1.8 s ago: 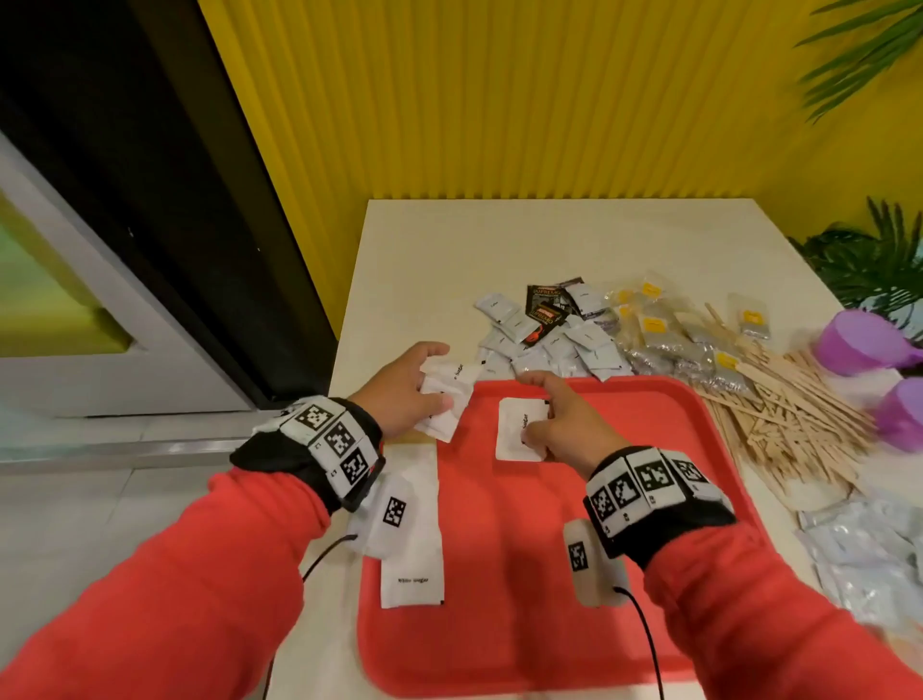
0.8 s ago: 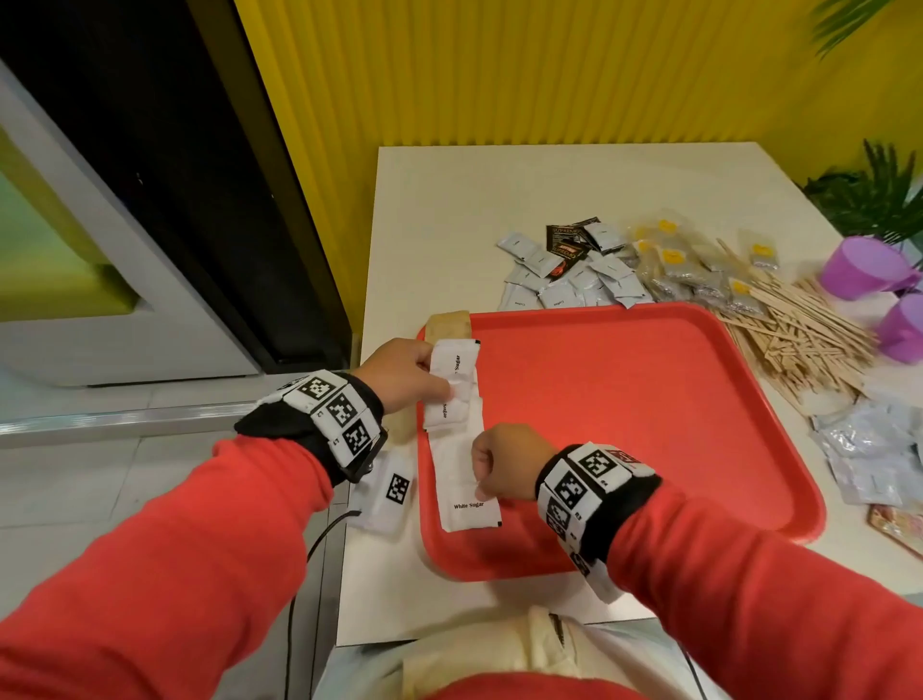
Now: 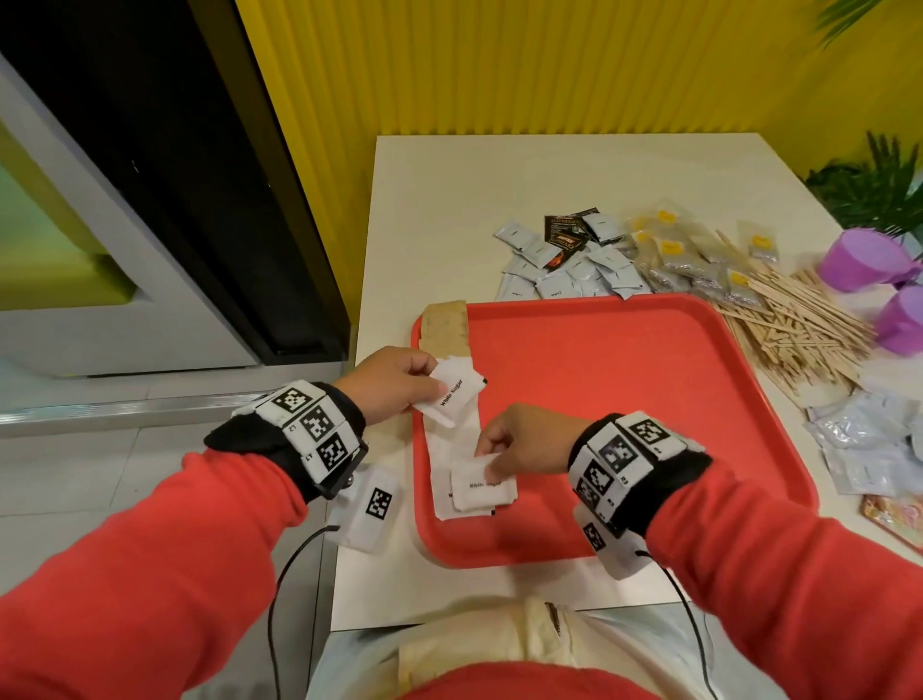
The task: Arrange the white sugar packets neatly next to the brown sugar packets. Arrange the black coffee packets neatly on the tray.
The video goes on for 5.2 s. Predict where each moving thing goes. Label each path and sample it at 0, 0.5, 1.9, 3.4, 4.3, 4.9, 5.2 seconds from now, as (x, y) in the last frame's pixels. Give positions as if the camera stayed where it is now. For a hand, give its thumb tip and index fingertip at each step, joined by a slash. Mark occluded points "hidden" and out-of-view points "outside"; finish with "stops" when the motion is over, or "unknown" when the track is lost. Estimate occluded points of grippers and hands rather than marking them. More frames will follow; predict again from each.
white sugar packet: (450, 391) (458, 475) (467, 503) (464, 511) hidden hidden hidden
stack of black coffee packets: (568, 232) (568, 232) (568, 232) (568, 232) (568, 232) (574, 226) (641, 224)
left hand: (445, 388)/(441, 394) (453, 459)/(450, 461) (471, 502)/(449, 461) (428, 351)/(433, 357) (569, 245)/(550, 237) (581, 213)/(580, 220) (649, 209)/(647, 213)
right hand: (487, 474)/(476, 470) (509, 481)/(496, 467) (489, 501)/(500, 493) (520, 378)/(501, 359) (655, 269)/(637, 264) (637, 253)/(629, 243) (631, 223)/(634, 210)

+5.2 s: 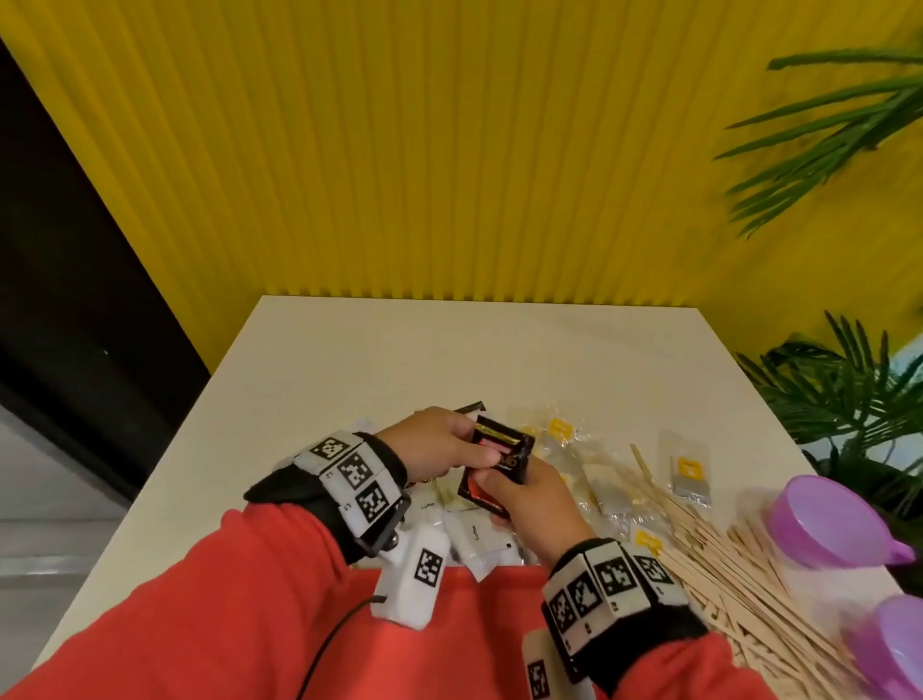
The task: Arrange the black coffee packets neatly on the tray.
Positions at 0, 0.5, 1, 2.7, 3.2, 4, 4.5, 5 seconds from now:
stack of black coffee packets: (496, 465) (546, 462) (537, 426) (552, 456) (558, 473) (534, 485) (513, 505) (528, 496)
black coffee packet: hidden (442, 433) (446, 419) (584, 437) (587, 454) (561, 466) hidden hidden
black coffee packet: hidden hidden hidden hidden (463, 432) (492, 462) (516, 486) hidden
left hand: (499, 450)/(499, 456) (438, 442)/(421, 420) (444, 423)/(438, 430) (459, 461)/(450, 461) (464, 468)/(445, 434) (465, 435)/(458, 460) (501, 464)/(503, 491) (420, 488)/(425, 501)
right hand: (476, 468)/(475, 454) (529, 467)/(524, 463) (526, 431)/(519, 426) (548, 466)/(544, 452) (553, 485)/(548, 471) (529, 502)/(523, 492) (488, 524)/(486, 499) (520, 523)/(504, 496)

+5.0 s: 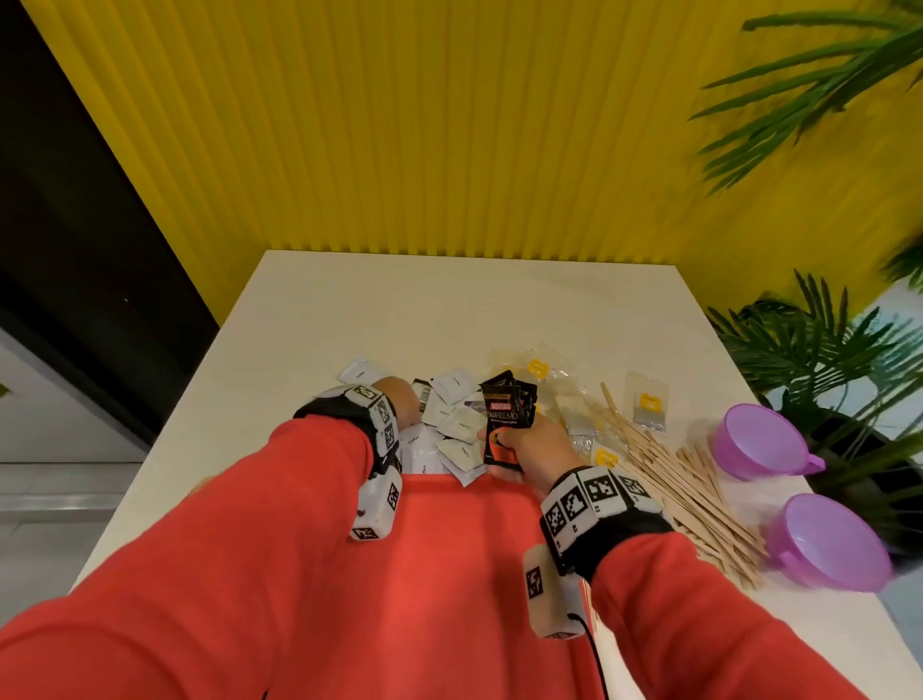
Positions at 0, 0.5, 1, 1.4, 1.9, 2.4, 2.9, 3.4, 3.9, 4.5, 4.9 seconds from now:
stack of black coffee packets: (506, 419) (514, 421) (509, 423) (486, 422) (506, 431) (485, 449) (487, 450) (492, 454) (510, 442) (527, 429) (524, 438)
black coffee packet: hidden (422, 415) (431, 363) (475, 428) (494, 437) hidden hidden hidden hidden hidden hidden
black coffee packet: hidden hidden hidden hidden hidden hidden hidden hidden (431, 383) (507, 439) (510, 446)
left hand: (414, 413)/(418, 423) (418, 410)/(408, 415) (412, 389)/(416, 385) (444, 406)/(470, 398) (408, 468)/(398, 430) (423, 460)/(410, 440) (419, 416)/(413, 396) (417, 396)/(413, 399) (412, 367)/(411, 385) (505, 471)/(510, 469) (435, 426)/(438, 410)
right hand: (497, 437)/(485, 417) (507, 443)/(495, 424) (493, 430)/(484, 432) (464, 414)/(459, 417) (492, 438)/(495, 430) (475, 462)/(476, 455) (477, 458)/(478, 451) (481, 463)/(484, 457) (500, 450)/(500, 442) (501, 434)/(491, 438) (509, 444)/(511, 438)

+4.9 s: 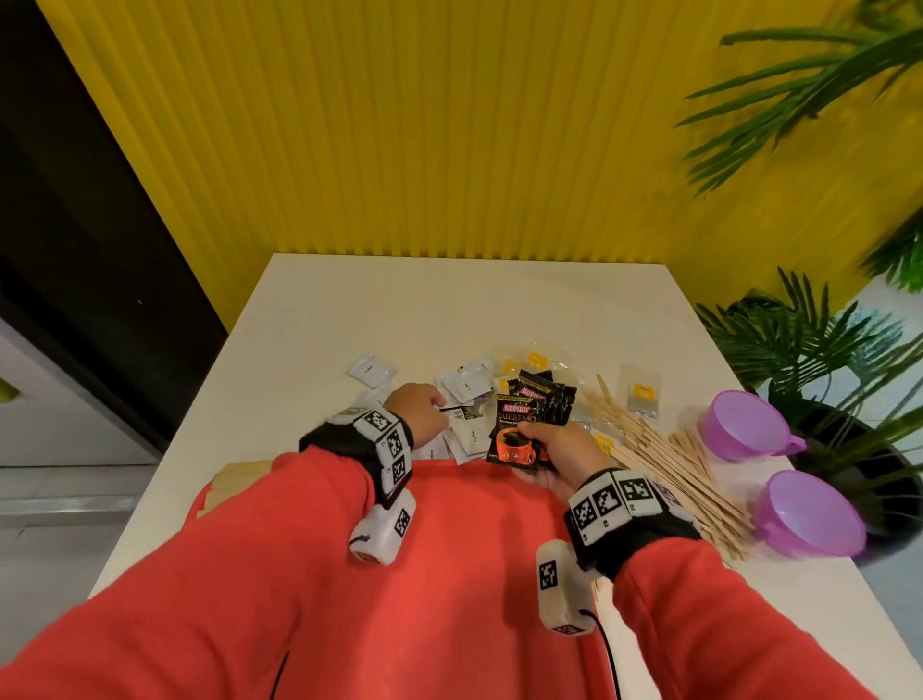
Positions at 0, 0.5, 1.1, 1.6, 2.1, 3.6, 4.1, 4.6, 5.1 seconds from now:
stack of black coffee packets: (526, 423) (535, 440) (529, 445) (500, 440) (501, 435) (526, 443) (511, 447) (474, 456) (484, 466)
black coffee packet: hidden hidden (458, 403) (427, 379) (486, 431) hidden hidden hidden hidden
black coffee packet: hidden hidden hidden hidden hidden (428, 418) (431, 389) (453, 429) hidden
left hand: (442, 414)/(444, 400) (452, 414)/(435, 400) (452, 399)/(436, 406) (420, 392)/(415, 379) (466, 431)/(483, 411) (415, 410)/(419, 416) (409, 386)/(420, 390) (442, 408)/(444, 405) (446, 431)/(445, 410)
right hand: (512, 429)/(514, 423) (522, 446)/(523, 440) (517, 452)/(517, 445) (486, 448)/(487, 442) (495, 434)/(486, 438) (512, 451)/(517, 448) (498, 453)/(503, 449) (468, 478)/(470, 453) (477, 485)/(476, 458)

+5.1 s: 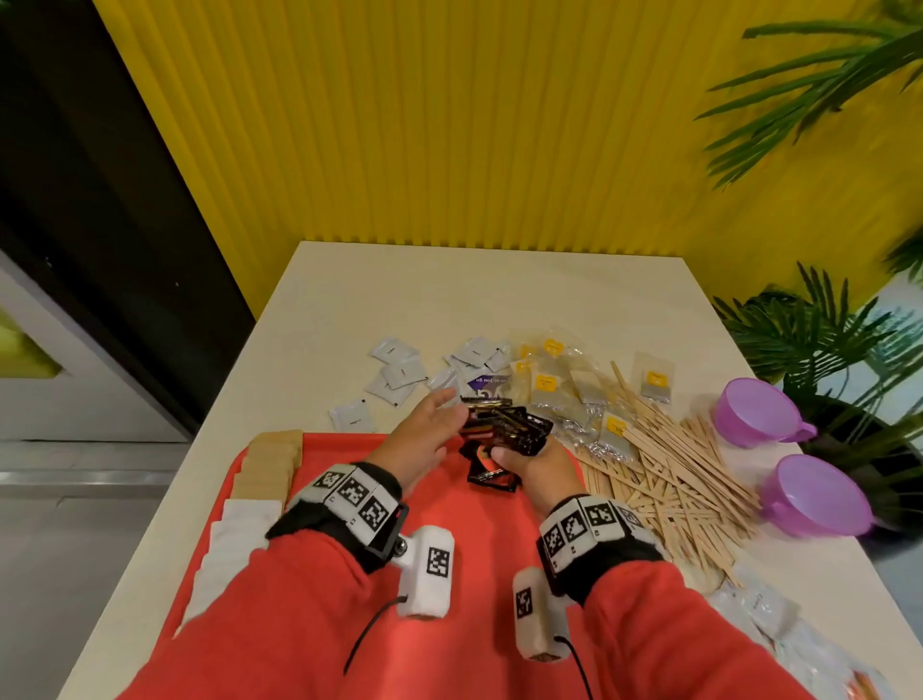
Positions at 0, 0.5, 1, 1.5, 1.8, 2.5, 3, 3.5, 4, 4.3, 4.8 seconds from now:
stack of black coffee packets: (500, 440) (466, 450) (474, 454) (476, 454) (480, 464) (476, 463) (474, 463) (496, 444) (504, 447) (499, 453) (487, 452)
left hand: (467, 406)/(465, 388) (456, 476)/(467, 442) (473, 484)/(469, 425) (467, 490)/(462, 438) (472, 476)/(474, 445) (478, 471)/(483, 449) (468, 451)/(460, 418) (481, 452)/(480, 416) (490, 445)/(500, 427) (482, 438)/(485, 431) (450, 426)/(474, 435)
right hand: (493, 459)/(493, 433) (473, 486)/(464, 442) (471, 499)/(479, 427) (472, 499)/(491, 420) (482, 487)/(464, 460) (465, 499)/(468, 460) (467, 493)/(466, 468) (488, 474)/(489, 444) (498, 478)/(496, 456) (491, 481)/(490, 460) (472, 478)/(475, 453)

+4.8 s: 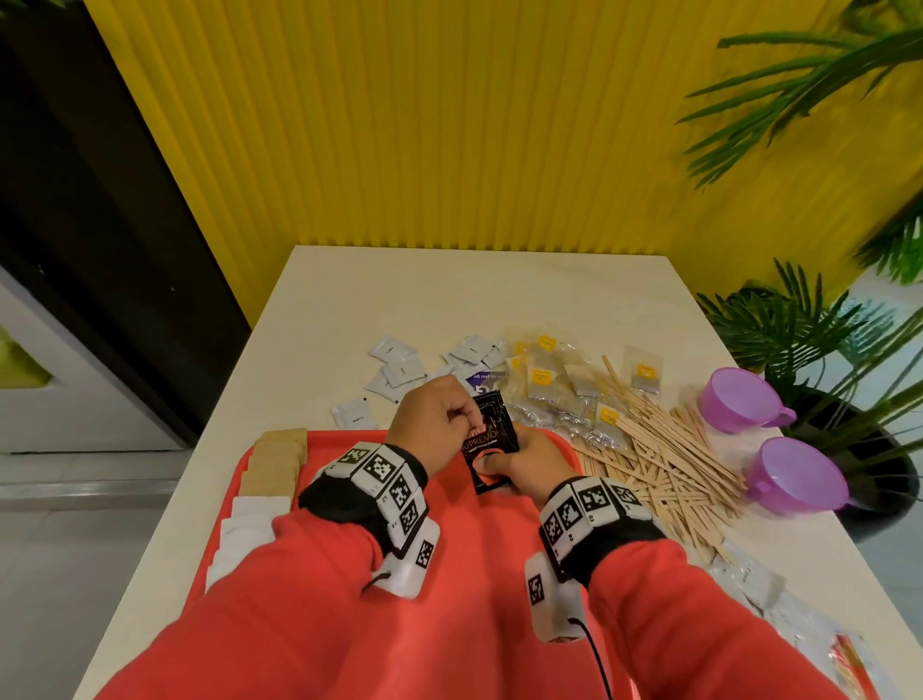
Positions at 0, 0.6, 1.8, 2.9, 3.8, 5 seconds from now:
stack of black coffee packets: (490, 440) (412, 441) (322, 454) (318, 475) stops
left hand: (454, 417)/(477, 425) (417, 451)/(422, 436) (304, 444)/(329, 393) (311, 482)/(340, 399) (285, 389)/(311, 398) (316, 403)/(313, 378)
right hand: (475, 467)/(477, 442) (393, 483)/(409, 439) (312, 486)/(354, 458) (333, 464)/(342, 433) (350, 416)/(347, 428) (370, 415)/(365, 433)

